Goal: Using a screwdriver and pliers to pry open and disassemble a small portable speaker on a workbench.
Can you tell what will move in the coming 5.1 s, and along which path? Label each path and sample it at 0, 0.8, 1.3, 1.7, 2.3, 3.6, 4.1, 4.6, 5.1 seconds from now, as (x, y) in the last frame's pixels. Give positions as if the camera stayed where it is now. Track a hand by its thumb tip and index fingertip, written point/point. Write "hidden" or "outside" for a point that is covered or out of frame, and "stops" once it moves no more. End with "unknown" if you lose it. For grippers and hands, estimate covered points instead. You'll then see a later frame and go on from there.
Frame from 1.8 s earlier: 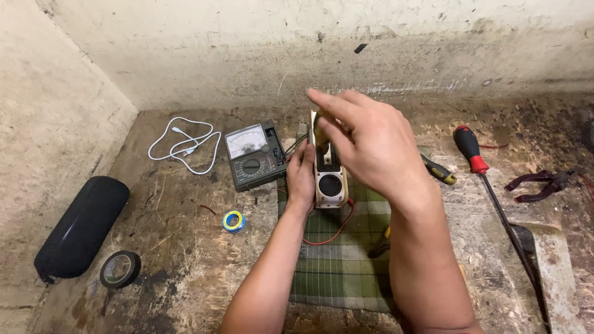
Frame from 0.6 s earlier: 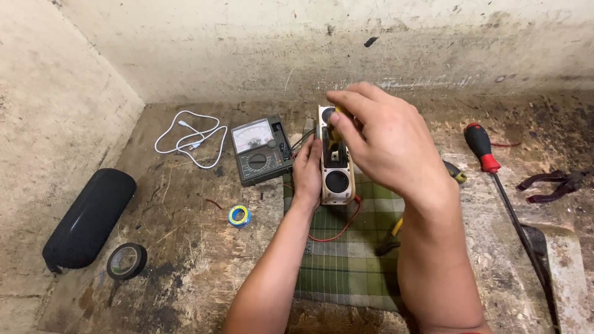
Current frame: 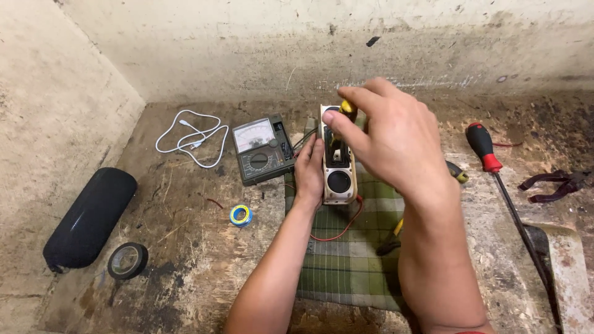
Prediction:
small white portable speaker: (338, 155) (341, 152) (334, 152) (338, 146) (326, 152) (335, 148) (332, 172) (338, 168) (331, 172)
yellow and black screwdriver: (345, 115) (338, 119) (298, 87) (213, 158) (175, 190) (388, 121) (382, 135) (392, 121) (366, 130)
left hand: (320, 140)/(318, 132) (323, 140)/(318, 134) (315, 140)/(315, 134) (318, 139)/(314, 129) (304, 143)/(306, 135) (324, 137)/(321, 127) (323, 160)/(316, 148) (344, 162)/(333, 139) (339, 160)/(327, 140)
right hand: (330, 117)/(337, 92) (323, 128)/(330, 112) (304, 119)/(316, 77) (205, 168)/(213, 151) (190, 190)/(177, 188) (371, 119)/(374, 121) (367, 141)/(369, 142) (369, 123)/(373, 118) (347, 140)/(346, 133)

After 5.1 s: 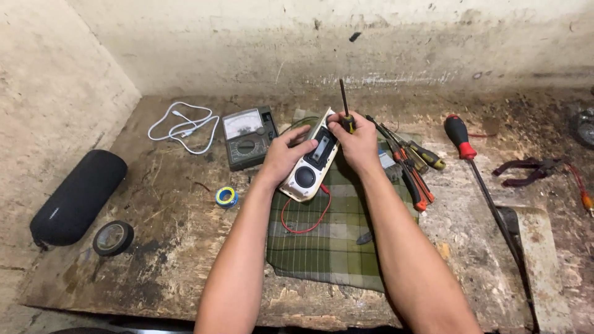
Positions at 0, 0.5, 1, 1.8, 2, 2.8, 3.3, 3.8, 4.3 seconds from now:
yellow and black screwdriver: (347, 116) (343, 119) (340, 122) (340, 121) (339, 122) (376, 105) (375, 75) (366, 54) (352, 61)
right hand: (329, 126)/(329, 119) (324, 132)/(327, 124) (327, 129)/(327, 124) (326, 132)/(326, 125) (327, 131)/(326, 124) (364, 110)/(381, 95) (376, 61)/(410, 31) (365, 42)/(381, 8) (347, 52)/(359, 38)

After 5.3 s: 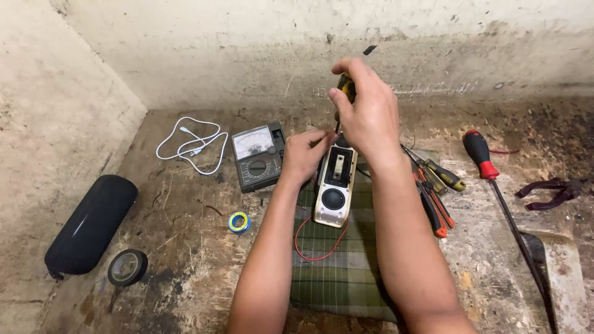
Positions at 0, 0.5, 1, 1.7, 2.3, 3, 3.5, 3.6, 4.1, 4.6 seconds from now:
yellow and black screwdriver: (344, 95) (345, 95) (345, 96) (345, 96) (346, 95) (341, 94) (336, 97) (335, 98) (337, 101) (335, 104)
right hand: (333, 90)/(334, 73) (335, 91)/(336, 74) (334, 93)/(337, 76) (334, 96)/(335, 77) (333, 94)/(334, 75) (335, 86)/(332, 65) (331, 87)/(338, 58) (337, 88)/(335, 58) (345, 85)/(334, 58) (340, 91)/(329, 67)

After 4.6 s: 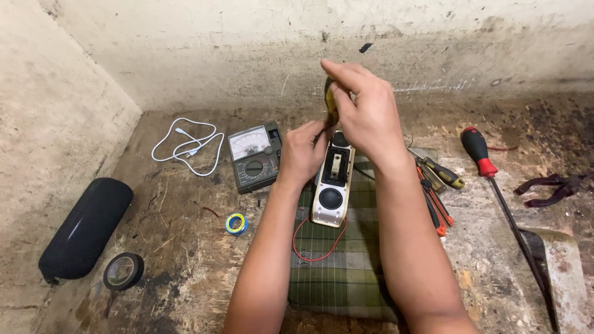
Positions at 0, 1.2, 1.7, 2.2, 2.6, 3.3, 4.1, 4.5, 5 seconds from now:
yellow and black screwdriver: (331, 100) (335, 106) (337, 102) (329, 125) hidden hidden hidden (353, 119) (388, 142)
left hand: (326, 131)/(333, 124) (331, 132)/(335, 130) (328, 147)/(331, 134) (328, 149)/(327, 136) (328, 152)/(325, 138) (330, 153)/(326, 138) (332, 154)/(327, 138) (333, 152)/(326, 138) (328, 147)/(328, 148)
right hand: (336, 86)/(324, 62) (329, 88)/(325, 65) (323, 96)/(324, 76) (326, 100)/(327, 92) (311, 102)/(324, 110) (331, 110)/(317, 97) (328, 117)/(327, 89) (358, 95)/(360, 104) (373, 154)/(373, 146)

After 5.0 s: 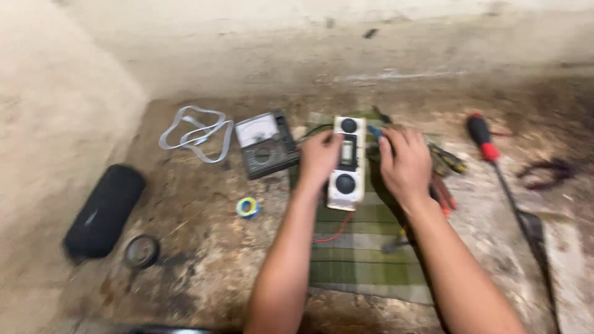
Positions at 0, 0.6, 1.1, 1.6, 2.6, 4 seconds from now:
small white portable speaker: (347, 162) (363, 134) (365, 135) (332, 135) (351, 143) (350, 141)
left hand: (339, 132)/(338, 133) (336, 120)/(342, 116) (344, 121)/(350, 115) (308, 118)/(341, 117) (326, 120)/(363, 131) (325, 120)/(354, 123)
right hand: (383, 139)/(383, 132) (373, 149)/(376, 130) (380, 145)/(371, 131) (430, 136)/(426, 122) (381, 151)/(378, 129) (383, 156)/(376, 142)

